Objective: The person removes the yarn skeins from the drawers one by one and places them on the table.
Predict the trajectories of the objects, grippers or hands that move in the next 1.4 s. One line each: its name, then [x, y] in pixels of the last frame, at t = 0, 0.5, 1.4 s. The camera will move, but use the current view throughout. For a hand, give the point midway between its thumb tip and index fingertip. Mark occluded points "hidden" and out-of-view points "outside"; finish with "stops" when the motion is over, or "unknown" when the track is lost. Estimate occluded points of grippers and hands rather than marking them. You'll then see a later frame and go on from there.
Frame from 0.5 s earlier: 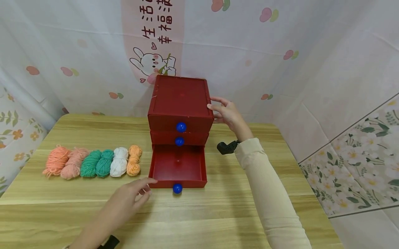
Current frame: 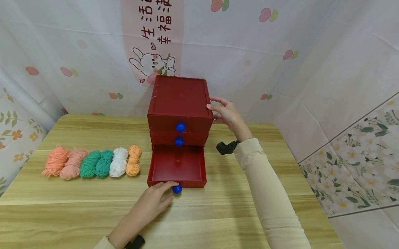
left hand: [178, 192] [180, 189] [181, 179]

